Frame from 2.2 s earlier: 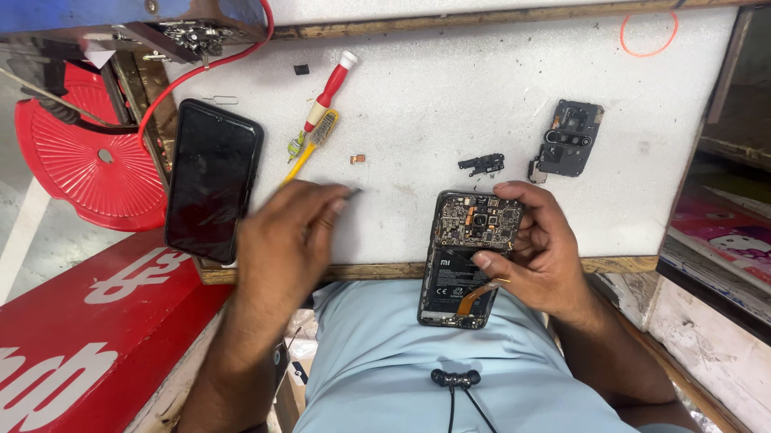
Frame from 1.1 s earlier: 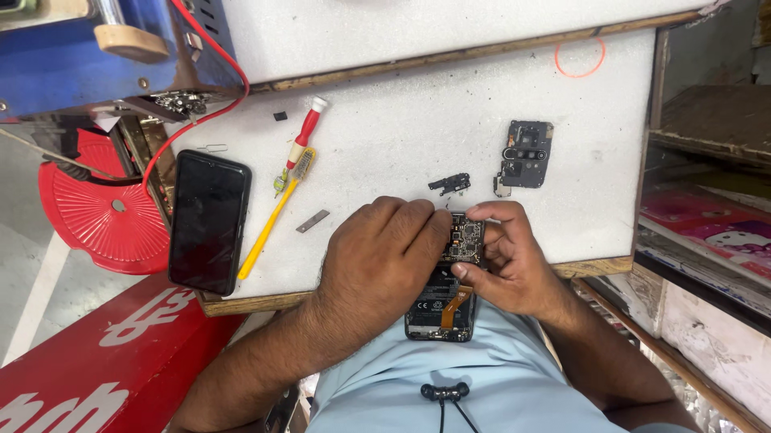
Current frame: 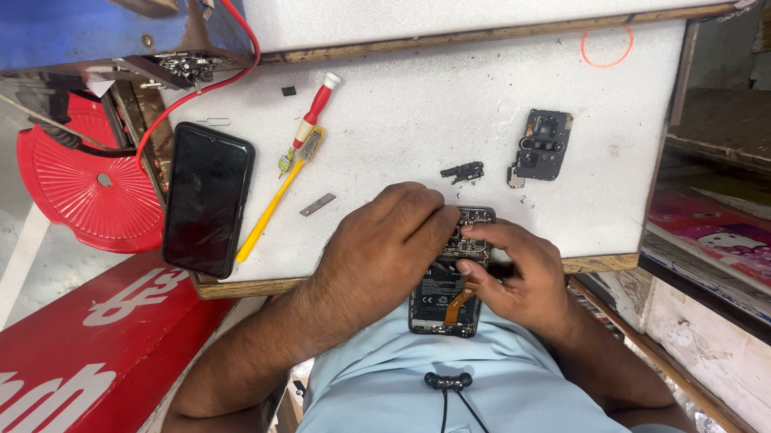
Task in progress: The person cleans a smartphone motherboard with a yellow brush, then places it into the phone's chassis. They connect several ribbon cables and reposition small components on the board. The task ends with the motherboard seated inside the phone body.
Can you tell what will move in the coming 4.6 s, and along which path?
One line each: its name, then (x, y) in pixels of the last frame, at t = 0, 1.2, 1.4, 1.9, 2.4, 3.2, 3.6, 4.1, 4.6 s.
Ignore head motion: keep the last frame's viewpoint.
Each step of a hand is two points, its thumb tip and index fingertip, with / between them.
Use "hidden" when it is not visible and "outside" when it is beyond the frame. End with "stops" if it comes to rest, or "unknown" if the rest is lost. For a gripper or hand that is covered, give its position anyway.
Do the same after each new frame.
smartphone motherboard: (464, 238) (447, 236) (451, 230) (454, 230) stops
left hand: (439, 239)/(449, 208) (444, 216)/(441, 205) (441, 209)/(446, 194) (439, 214)/(445, 199) (441, 214)/(448, 200) (441, 218)/(449, 197) (436, 217)/(446, 198) (420, 242)/(428, 195) (430, 248)/(436, 202)
right hand: (461, 266)/(473, 230) (463, 260)/(472, 226) (465, 259)/(474, 225) (468, 260)/(476, 228) (468, 261)/(478, 230) (472, 256)/(481, 221) (478, 249)/(487, 200) (486, 238)/(489, 198) (479, 244)/(490, 201)

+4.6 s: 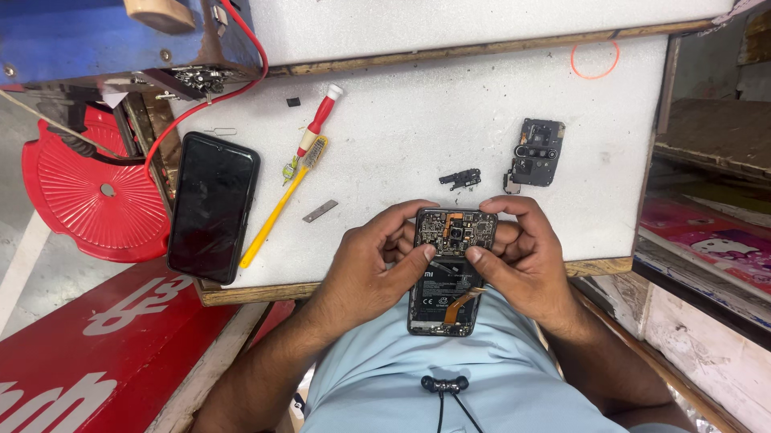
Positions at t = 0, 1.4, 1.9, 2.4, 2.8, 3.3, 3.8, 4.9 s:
open phone chassis with battery and orange ribbon cable: (449, 273) (446, 271) (447, 284) (452, 283) (453, 289) (448, 286) (447, 276) (452, 284)
left hand: (429, 252)/(434, 209) (417, 253)/(438, 219) (431, 265)/(429, 248) (426, 271)/(437, 245) (427, 291)/(431, 263) (429, 312)/(426, 265) (437, 299)/(440, 255) (455, 247)/(442, 220)
right hand: (477, 248)/(486, 206) (469, 254)/(469, 194) (472, 257)/(467, 194) (469, 253)/(465, 195) (470, 257)/(468, 214) (470, 257)/(470, 214) (474, 257)/(472, 212) (467, 253)/(471, 205)

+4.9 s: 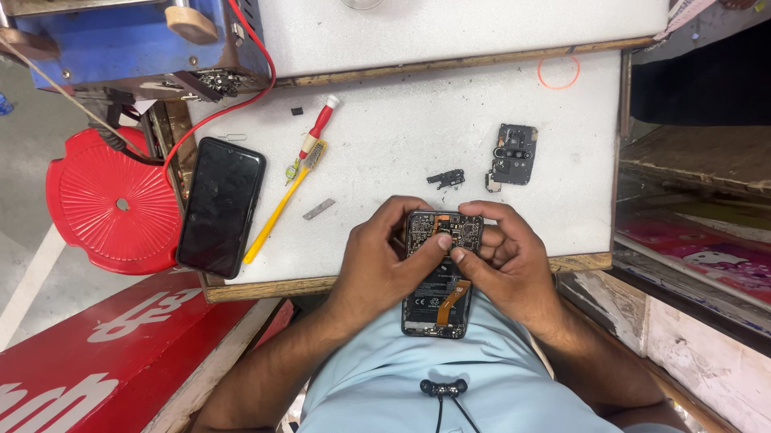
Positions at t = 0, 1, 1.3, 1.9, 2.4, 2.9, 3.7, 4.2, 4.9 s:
open phone chassis with battery and orange ribbon cable: (441, 275) (443, 272) (441, 272) (443, 271) (443, 269) (435, 268) (438, 266) (437, 270) (423, 246)
smartphone motherboard: (445, 233) (446, 232) (444, 234) (446, 234) (448, 230) (438, 230) (442, 226) (441, 229) (430, 215)
left hand: (441, 240)/(430, 216) (420, 254)/(427, 220) (430, 258)/(429, 226) (436, 255)/(427, 225) (440, 256)/(434, 226) (436, 251)/(427, 233) (436, 261)/(426, 227) (438, 261)/(431, 226) (404, 229)/(410, 211)
right hand: (454, 246)/(455, 201) (472, 243)/(467, 203) (469, 246)/(463, 205) (471, 246)/(466, 208) (477, 245)/(468, 206) (475, 265)/(467, 198) (465, 247)/(454, 216) (462, 245)/(448, 220) (451, 246)/(433, 231)

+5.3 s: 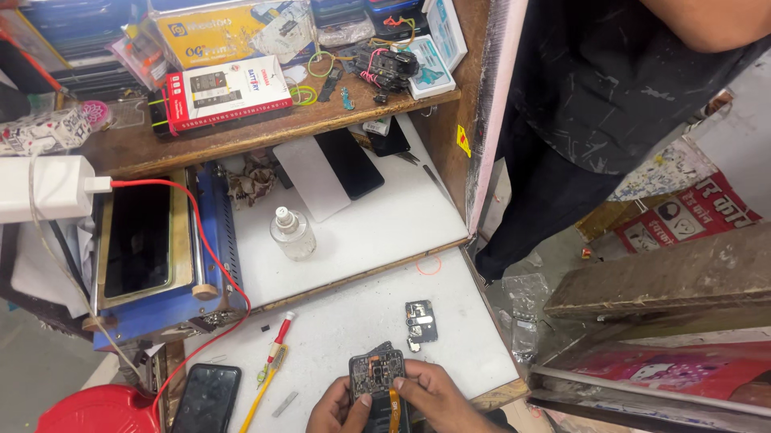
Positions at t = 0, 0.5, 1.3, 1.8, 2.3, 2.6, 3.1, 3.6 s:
open phone chassis with battery and orange ribbon cable: (382, 402) (369, 394) (388, 421) (390, 354) (351, 343) (353, 343) (351, 346) (351, 338)
smartphone motherboard: (377, 372) (369, 373) (384, 382) (405, 325) (367, 311) (369, 313) (364, 316) (357, 311)
small flat metal blade: (286, 403) (286, 403) (286, 403) (297, 387) (298, 384) hidden hidden hidden
left hand: (366, 396)/(368, 380) (356, 385)/(356, 384) (370, 403)/(372, 393) (292, 392)/(284, 381) (296, 385)/(287, 382) (224, 353)/(218, 351) (268, 349)/(254, 345) (366, 373)/(352, 335)
right hand: (395, 383)/(377, 381) (387, 377)/(378, 387) (401, 374)/(388, 375) (423, 337)/(415, 322) (381, 330)/(377, 296) (385, 331)/(375, 296) (402, 312)/(393, 288) (448, 314)/(444, 301)

